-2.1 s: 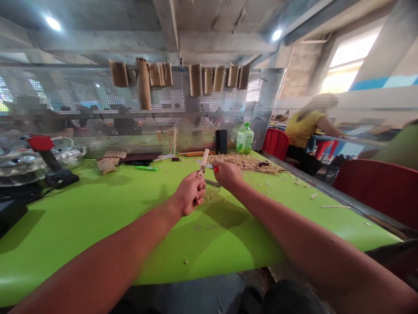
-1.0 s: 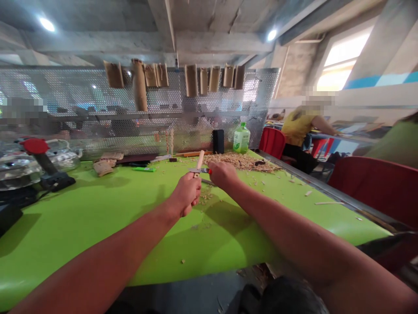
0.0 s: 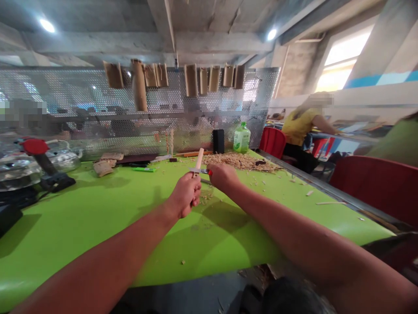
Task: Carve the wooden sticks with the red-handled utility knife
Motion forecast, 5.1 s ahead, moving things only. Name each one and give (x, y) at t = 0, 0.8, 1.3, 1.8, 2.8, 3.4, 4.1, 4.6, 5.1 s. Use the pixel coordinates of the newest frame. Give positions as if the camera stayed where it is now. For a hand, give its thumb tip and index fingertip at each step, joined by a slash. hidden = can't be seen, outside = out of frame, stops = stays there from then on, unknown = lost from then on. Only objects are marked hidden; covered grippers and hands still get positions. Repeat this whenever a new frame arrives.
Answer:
pale wooden stick: (197, 171) (198, 170) (198, 172) (202, 171) (208, 179) (192, 170) (196, 172) (200, 175) (203, 176)
red-handled utility knife: (210, 173) (212, 167) (212, 172) (240, 157) (224, 165) (207, 175) (210, 173) stops
left hand: (202, 178)/(199, 180) (202, 180)/(199, 181) (204, 180)/(200, 181) (209, 181)/(210, 178) (210, 183)/(208, 184) (199, 177)/(195, 176) (203, 183)/(198, 181) (205, 184)/(201, 179) (209, 190)/(206, 187)
right hand: (211, 172)/(209, 173) (214, 168)/(210, 168) (211, 171)/(209, 172) (239, 158)/(238, 160) (216, 157)/(214, 161) (208, 175)/(206, 176) (210, 171)/(210, 172) (215, 167)/(213, 168) unknown

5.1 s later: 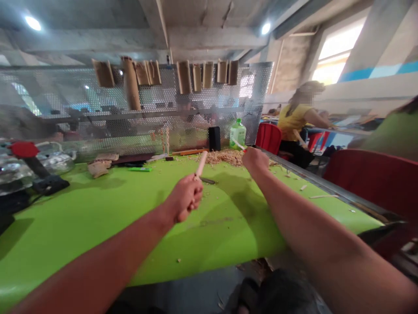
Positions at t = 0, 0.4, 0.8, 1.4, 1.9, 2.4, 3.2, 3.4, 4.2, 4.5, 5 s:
pale wooden stick: (198, 174) (188, 170) (188, 170) (193, 170) (189, 168) (192, 169) (190, 171) (189, 169) (213, 180) (196, 176) (200, 180)
red-handled utility knife: (206, 168) (204, 169) (200, 173) (238, 154) (201, 172) (203, 171) (210, 163) (202, 171) (235, 160) (223, 157) (216, 156)
left hand: (204, 188)/(201, 186) (195, 180)/(190, 178) (195, 180)/(190, 179) (203, 182)/(200, 181) (195, 180)/(192, 180) (199, 182)/(194, 181) (197, 181)/(193, 180) (197, 180)/(192, 180) (214, 189)/(211, 189) (200, 179)/(199, 182) (205, 183)/(207, 181)

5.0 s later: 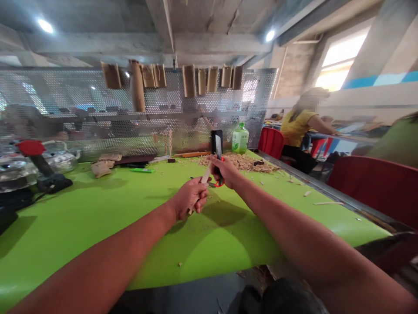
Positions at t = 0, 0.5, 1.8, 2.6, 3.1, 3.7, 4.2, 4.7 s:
pale wooden stick: (203, 181) (190, 171) (189, 170) (192, 181) stops
red-handled utility knife: (220, 159) (203, 175) (216, 172) (214, 176) stops
left hand: (208, 185)/(210, 183) (197, 179)/(196, 173) (195, 171)/(195, 173) (196, 179)/(197, 188) stops
right hand: (209, 157)/(211, 165) (206, 176)/(202, 176) (214, 177)/(216, 177) (212, 146)/(227, 144) (211, 147)/(225, 143) (212, 146)/(227, 141) (228, 152)/(222, 146) (216, 158)/(216, 161)

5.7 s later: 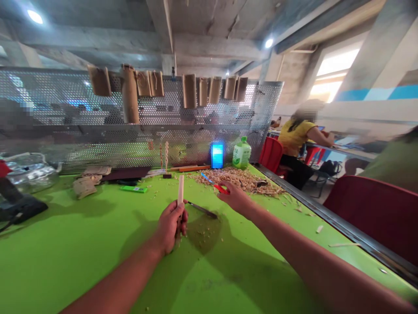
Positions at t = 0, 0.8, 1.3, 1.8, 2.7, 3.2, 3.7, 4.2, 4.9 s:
pale wooden stick: (180, 206) (183, 212) (185, 212) (186, 213) (191, 214) (195, 216) (189, 214) (194, 217) (191, 216)
red-handled utility knife: (219, 188) (220, 200) (220, 201) (221, 202) (211, 209) (233, 187) (213, 202) (218, 194) (212, 203)
left hand: (185, 204)/(186, 204) (190, 213)/(190, 207) (192, 213)/(193, 208) (191, 212)/(192, 209) (197, 216)/(197, 224) (199, 219)/(202, 219) (197, 217)/(196, 225) (200, 219)/(201, 216) (199, 218)/(200, 214)
right hand: (219, 195)/(217, 187) (216, 209)/(214, 201) (213, 209)/(212, 203) (213, 209)/(214, 207) (210, 212)/(207, 208) (229, 189)/(230, 183) (206, 206)/(209, 206) (213, 197)/(219, 202) (207, 207)/(212, 211)

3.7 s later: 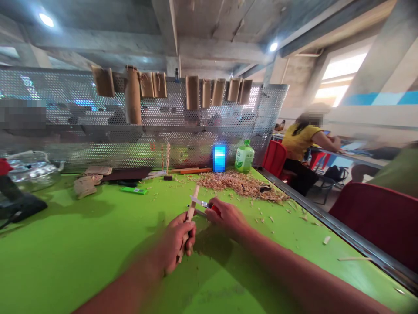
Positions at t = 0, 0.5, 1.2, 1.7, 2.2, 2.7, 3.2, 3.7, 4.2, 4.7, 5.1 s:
red-handled utility knife: (214, 208) (220, 199) (213, 208) (210, 216) (213, 213) (232, 191) (214, 214) (244, 188) (211, 215) (241, 188) (217, 211)
left hand: (197, 222)/(195, 230) (199, 225)/(201, 221) (199, 224)/(200, 219) (196, 222)/(194, 221) (201, 218)/(197, 226) (198, 223)/(201, 221) (204, 225)/(204, 231) (200, 226)/(203, 220) (202, 221)/(199, 228) (202, 227)/(205, 218) (203, 224)/(204, 226)
right hand: (206, 210)/(210, 210) (214, 201)/(220, 206) (207, 211)/(212, 215) (203, 220)/(209, 219) (213, 214)/(211, 216) (233, 195)/(229, 192) (214, 214)/(212, 216) (243, 191)/(240, 190) (214, 216)/(211, 218) (240, 191)/(237, 189) (216, 209)/(214, 211)

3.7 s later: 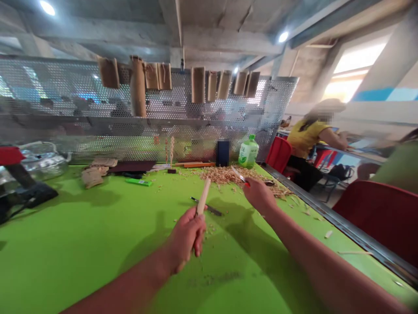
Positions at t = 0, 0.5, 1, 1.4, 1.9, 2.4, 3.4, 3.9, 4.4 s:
pale wooden stick: (200, 211) (198, 208) (200, 211) (201, 210) (201, 212) (207, 216) (200, 212) stops
red-handled utility knife: (246, 182) (214, 207) (244, 182) (219, 203) (224, 196) (234, 184) (231, 190) (220, 202) (252, 181)
left hand: (204, 217)/(206, 211) (205, 212)/(203, 219) (206, 218)/(209, 210) (207, 215)/(208, 217) (206, 215)/(208, 211) (213, 223)/(213, 212) (207, 216)/(208, 207) (210, 217)/(210, 212) (210, 222)/(210, 212)
right hand: (245, 185)/(242, 184) (216, 208)/(213, 211) (243, 185)/(240, 183) (219, 202)/(216, 204) (225, 197)/(220, 196) (238, 190)/(234, 189) (231, 193)/(227, 190) (222, 200)/(220, 202) (255, 186)/(250, 184)

